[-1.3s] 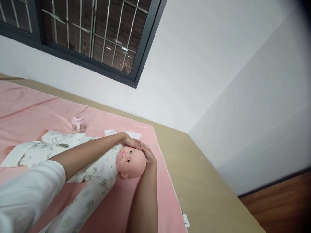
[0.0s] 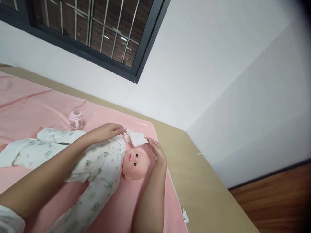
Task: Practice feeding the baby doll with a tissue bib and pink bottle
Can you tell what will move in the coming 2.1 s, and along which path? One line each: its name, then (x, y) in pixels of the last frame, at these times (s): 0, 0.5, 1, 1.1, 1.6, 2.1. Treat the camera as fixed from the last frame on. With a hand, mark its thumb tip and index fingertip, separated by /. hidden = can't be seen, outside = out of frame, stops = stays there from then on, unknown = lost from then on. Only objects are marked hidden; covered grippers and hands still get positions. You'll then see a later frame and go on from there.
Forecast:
white tissue: (138, 138) (143, 140) (127, 149) (126, 148) (119, 160) (120, 166)
left hand: (127, 129)/(126, 134) (127, 130)/(128, 125) (129, 148)/(127, 145) (128, 147)/(124, 147) (126, 154)/(118, 153) (122, 157)/(120, 158)
right hand: (148, 140)/(145, 138) (147, 136)/(147, 132) (139, 143)/(135, 140) (141, 143)/(138, 139) (149, 141)/(145, 136) (143, 143)/(139, 140)

